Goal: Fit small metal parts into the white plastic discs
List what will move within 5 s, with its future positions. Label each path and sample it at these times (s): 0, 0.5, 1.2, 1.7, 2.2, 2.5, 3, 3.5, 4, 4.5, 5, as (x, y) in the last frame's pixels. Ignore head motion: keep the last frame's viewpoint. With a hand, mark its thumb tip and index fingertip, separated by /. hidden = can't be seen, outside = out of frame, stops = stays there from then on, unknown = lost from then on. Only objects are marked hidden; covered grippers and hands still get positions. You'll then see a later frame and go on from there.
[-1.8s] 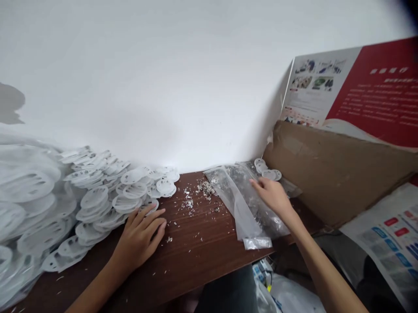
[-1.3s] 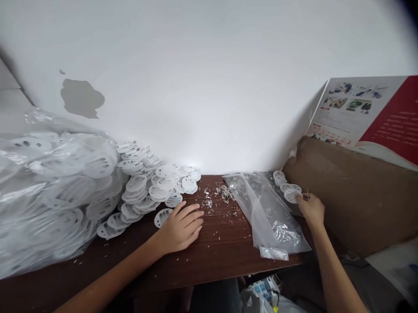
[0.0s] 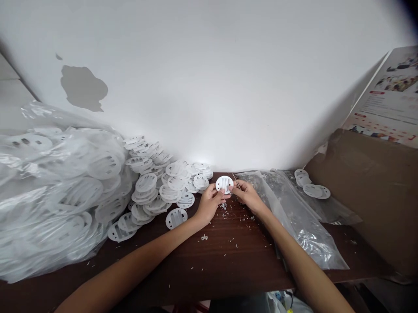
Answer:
white plastic disc: (224, 184) (220, 185) (222, 185) (226, 191) (226, 193) (226, 193) (226, 193) (228, 194) (224, 189) stops
small thin screwdriver: (236, 181) (247, 176) (241, 190) (243, 178) (236, 182) (234, 184) (234, 185) (235, 182) (231, 182) (230, 186) (230, 185)
left hand: (226, 188)/(225, 187) (221, 188)/(217, 179) (222, 188)/(217, 180) (223, 188)/(225, 182) (224, 190)/(226, 184) (224, 191)/(226, 184) (224, 191)/(226, 184) (225, 192)/(228, 186) (223, 188)/(223, 189) stops
right hand: (230, 186)/(233, 189) (241, 179)/(240, 183) (238, 191)/(234, 191) (237, 182)/(236, 181) (232, 187)/(229, 184) (232, 188)/(227, 186) (232, 189)/(228, 187) (232, 184)/(231, 188) (228, 189)/(229, 189) (227, 192)/(229, 192) (227, 193)/(228, 191)

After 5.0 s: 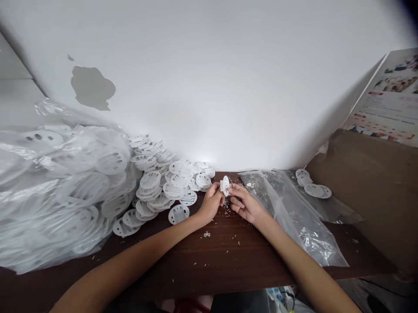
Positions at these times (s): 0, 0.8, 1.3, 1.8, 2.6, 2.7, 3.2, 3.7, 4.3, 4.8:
small thin screwdriver: (232, 183) (240, 185) (248, 184) (245, 196) (241, 188) (241, 188) (237, 193) (261, 178) (246, 188) (243, 190)
left hand: (226, 188)/(225, 190) (212, 177)/(230, 188) (225, 187)/(222, 181) (225, 188)/(221, 180) (225, 187)/(221, 181) (225, 188)/(221, 181) (226, 189)/(221, 185) stops
right hand: (229, 190)/(230, 189) (234, 187)/(232, 186) (245, 177)/(249, 193) (256, 178)/(240, 190) (240, 179)/(236, 187) (239, 181)/(235, 188) (234, 186)/(234, 197) (263, 171)/(251, 178) (248, 180)/(238, 188) (242, 183)/(236, 191)

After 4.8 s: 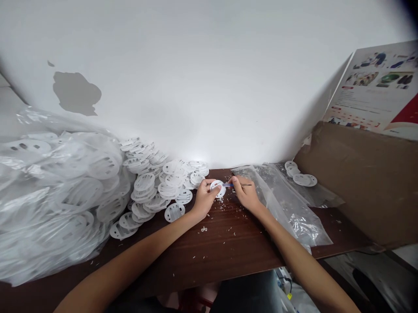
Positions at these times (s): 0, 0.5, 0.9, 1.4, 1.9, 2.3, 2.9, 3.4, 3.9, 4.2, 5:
small thin screwdriver: (235, 184) (235, 189) (242, 181) (241, 181) (240, 182) (244, 183) (243, 187) (242, 179) (240, 179) (235, 184) (240, 175)
left hand: (222, 185)/(216, 182) (223, 187)/(217, 185) (219, 184)/(217, 179) (226, 196)/(221, 185) (220, 182)/(220, 180) (206, 175)/(217, 182) (214, 177)/(214, 179) (212, 177)/(215, 179) (215, 179)/(217, 182) (215, 179)/(217, 182) (210, 180)/(219, 177)
right hand: (234, 178)/(229, 187) (231, 181)/(227, 189) (249, 169)/(238, 178) (237, 189)/(238, 190) (240, 191)/(238, 191) (250, 194)/(247, 193) (248, 198)/(246, 198) (243, 187)/(240, 188) (240, 186)/(237, 187) (236, 189)/(233, 190) (233, 178)/(232, 179)

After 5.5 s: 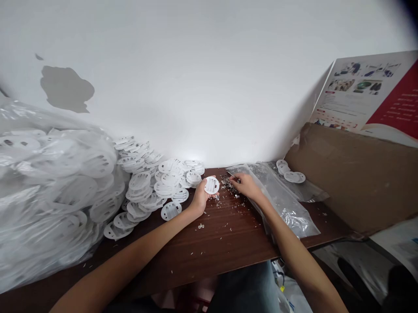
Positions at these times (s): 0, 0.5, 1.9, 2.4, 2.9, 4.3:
small thin screwdriver: (232, 176) (231, 176) (239, 175) (230, 176) (233, 172) (222, 176)
left hand: (207, 178)/(215, 177) (207, 178)/(215, 178) (208, 178)/(217, 180) (209, 178)/(217, 181) (208, 179)/(216, 181) (213, 178)/(221, 185)
right hand: (231, 180)/(229, 182) (231, 183)/(229, 185) (235, 177)/(234, 178) (229, 179)/(227, 180) (227, 173)/(227, 176) (217, 184)/(217, 176)

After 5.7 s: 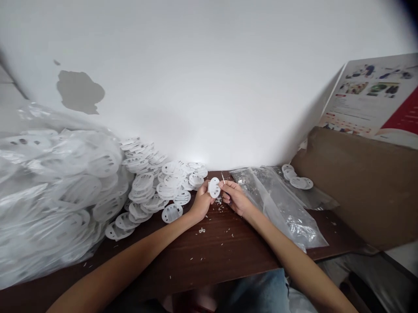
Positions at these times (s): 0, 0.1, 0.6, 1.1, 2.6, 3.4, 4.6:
small thin screwdriver: (223, 179) (223, 179) (222, 181) (223, 179) (230, 189) (233, 186) (250, 181)
right hand: (220, 184)/(220, 188) (220, 184)/(220, 187) (219, 186)/(219, 188) (220, 186)/(220, 188) (225, 190)/(227, 190) (246, 172)/(231, 185) (250, 170)/(237, 179)

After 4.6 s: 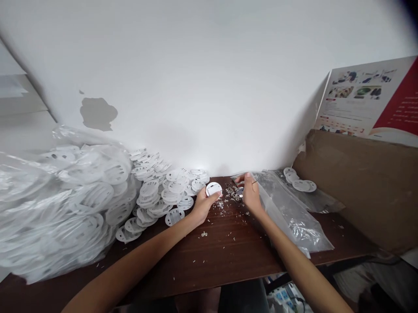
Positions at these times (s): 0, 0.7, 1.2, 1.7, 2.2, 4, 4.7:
white plastic disc: (214, 190) (215, 189) (219, 191) (212, 197) (209, 200) hidden hidden
white plastic disc: (301, 185) (301, 185) (301, 185) (301, 185) (301, 185) (302, 180) (214, 204)
small thin screwdriver: (250, 184) (240, 181) (233, 186) hidden hidden hidden (231, 204)
left hand: (221, 192)/(217, 186) (222, 193)/(217, 185) (217, 194)/(223, 186) (214, 201)/(217, 195) (206, 196)/(210, 190) (165, 193)/(169, 184) (212, 201)/(214, 195)
right hand: (248, 174)/(237, 182) (235, 177)/(236, 187) (225, 185)/(229, 192) (223, 189)/(221, 201) (215, 196)/(218, 198) (301, 184)/(306, 182) (214, 208)/(220, 215)

